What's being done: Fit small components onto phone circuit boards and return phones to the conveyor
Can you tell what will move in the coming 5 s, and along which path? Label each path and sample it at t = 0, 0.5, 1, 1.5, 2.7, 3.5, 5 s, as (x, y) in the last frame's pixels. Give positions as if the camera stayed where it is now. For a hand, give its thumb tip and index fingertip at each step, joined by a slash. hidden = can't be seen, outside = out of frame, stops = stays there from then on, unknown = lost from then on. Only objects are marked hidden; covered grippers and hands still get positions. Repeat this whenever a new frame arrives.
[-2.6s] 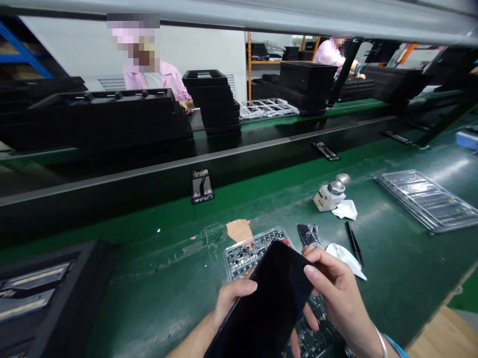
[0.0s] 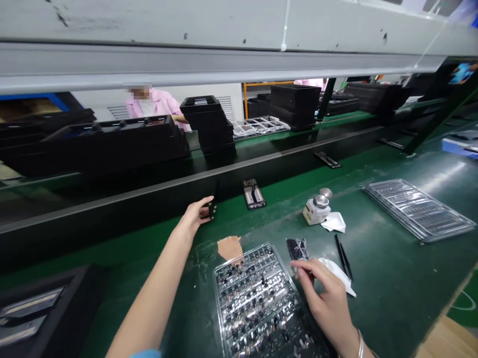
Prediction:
black phone with exposed circuit board: (207, 211) (275, 353) outside (243, 334) outside outside outside
small black component: hidden hidden hidden hidden (268, 298) (253, 302) (250, 301)
left hand: (218, 198)/(213, 201) (269, 327)/(250, 275) (243, 329)/(226, 285) (237, 302)/(223, 266) (249, 313)/(254, 299) (253, 305)/(255, 308) (247, 303)/(247, 313)
right hand: (299, 272)/(292, 267) (285, 311)/(276, 292) (315, 338)/(318, 348) (300, 312)/(302, 320) (270, 297)/(275, 301) (261, 305)/(254, 305) (287, 285)/(289, 291)

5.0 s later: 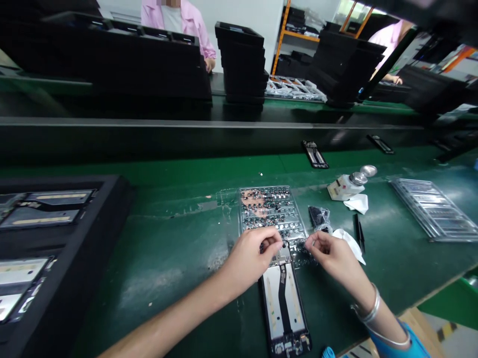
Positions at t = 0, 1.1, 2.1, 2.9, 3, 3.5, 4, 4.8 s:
small black component: (284, 245) (286, 248) (287, 254) hidden hidden hidden hidden hidden
left hand: (280, 246)/(281, 254) (288, 252)/(288, 260) (289, 249)/(285, 259) (276, 254)/(272, 257) (276, 252)/(277, 252) (285, 264)/(276, 249) (284, 252)/(277, 247) (285, 248)/(277, 249)
right hand: (308, 243)/(308, 249) (322, 232)/(324, 232) (302, 270)/(291, 254) (306, 253)/(299, 243) (306, 252)/(300, 243) (296, 244)/(289, 238) (286, 245)/(287, 249) (285, 246)/(288, 249)

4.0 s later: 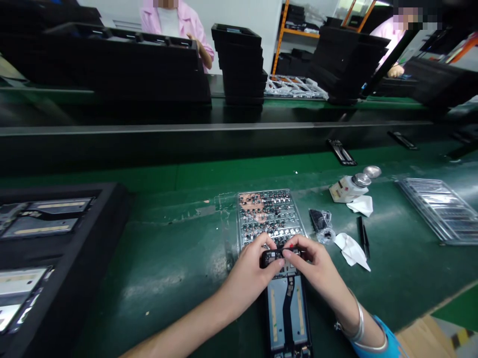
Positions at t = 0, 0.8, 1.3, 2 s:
black phone with exposed circuit board: (287, 306) (287, 309) (284, 298) (274, 279)
left hand: (282, 260)/(275, 254) (283, 255)/(275, 257) (289, 263)/(280, 236) (265, 259)/(312, 279)
right hand: (284, 252)/(286, 255) (284, 253)/(287, 256) (296, 248)/(299, 255) (314, 255)/(309, 257)

